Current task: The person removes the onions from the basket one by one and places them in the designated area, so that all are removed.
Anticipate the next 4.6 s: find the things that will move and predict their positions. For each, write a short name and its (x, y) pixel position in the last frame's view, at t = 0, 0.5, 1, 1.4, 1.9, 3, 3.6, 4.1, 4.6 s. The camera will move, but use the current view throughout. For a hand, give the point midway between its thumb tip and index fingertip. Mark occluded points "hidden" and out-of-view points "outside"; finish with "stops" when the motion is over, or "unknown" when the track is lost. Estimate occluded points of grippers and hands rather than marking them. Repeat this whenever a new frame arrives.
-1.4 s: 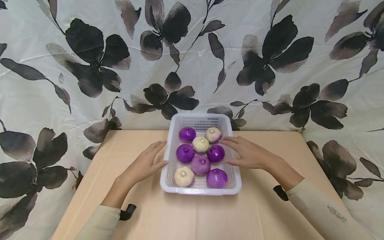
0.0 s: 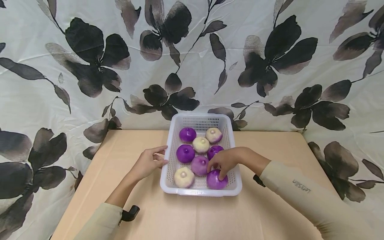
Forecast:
purple onion: (217, 180) (216, 180) (217, 178) (217, 175) (221, 161) (251, 135) (246, 137) stops
right hand: (214, 178) (213, 182) (213, 182) (213, 179) (217, 164) (250, 132) (246, 134) stops

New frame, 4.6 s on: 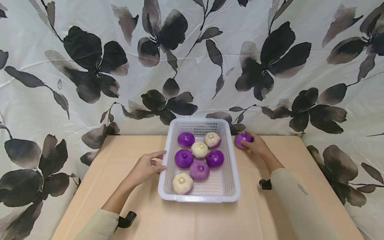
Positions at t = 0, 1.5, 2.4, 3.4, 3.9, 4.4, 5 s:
right hand: (244, 136) (217, 136) (184, 169) (179, 183) (179, 184) (179, 185) (181, 180)

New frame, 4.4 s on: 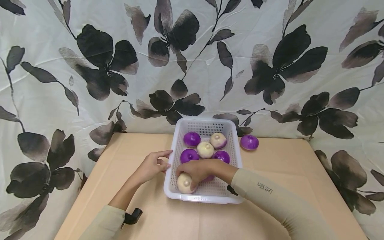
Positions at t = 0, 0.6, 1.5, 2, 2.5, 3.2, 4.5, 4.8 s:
white onion with purple tinge: (187, 183) (190, 179) (217, 158) (252, 142) (275, 139) (276, 145) stops
right hand: (184, 186) (186, 181) (213, 157) (252, 140) (277, 135) (279, 141) (277, 140) (281, 137)

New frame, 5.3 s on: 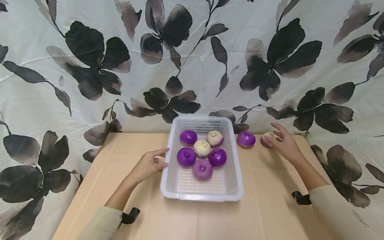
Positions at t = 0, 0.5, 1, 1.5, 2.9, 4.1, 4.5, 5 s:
light purple onion: (202, 169) (202, 169) (202, 169) (202, 169) (201, 175) (205, 170) (221, 160) (258, 142)
right hand: (269, 130) (241, 138) (209, 151) (198, 165) (196, 176) (200, 171) (219, 159) (260, 138)

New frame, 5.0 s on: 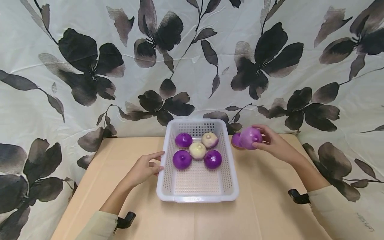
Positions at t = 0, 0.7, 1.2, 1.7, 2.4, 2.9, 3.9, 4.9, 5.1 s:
light purple onion: (251, 139) (283, 129) (287, 136) (287, 139) (286, 141) (287, 142) (286, 147) stops
right hand: (252, 135) (287, 125) (295, 134) (295, 136) (293, 136) (293, 137) (278, 128) (221, 137) (211, 144)

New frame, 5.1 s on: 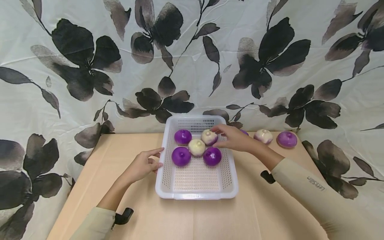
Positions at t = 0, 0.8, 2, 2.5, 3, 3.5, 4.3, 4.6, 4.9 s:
dark purple onion: (212, 156) (211, 158) (210, 168) (208, 168) (213, 157) (232, 143) (246, 154) (243, 156) (242, 157)
right hand: (211, 139) (205, 156) (202, 172) (201, 174) (206, 161) (226, 143) (242, 151) (239, 152) (238, 153)

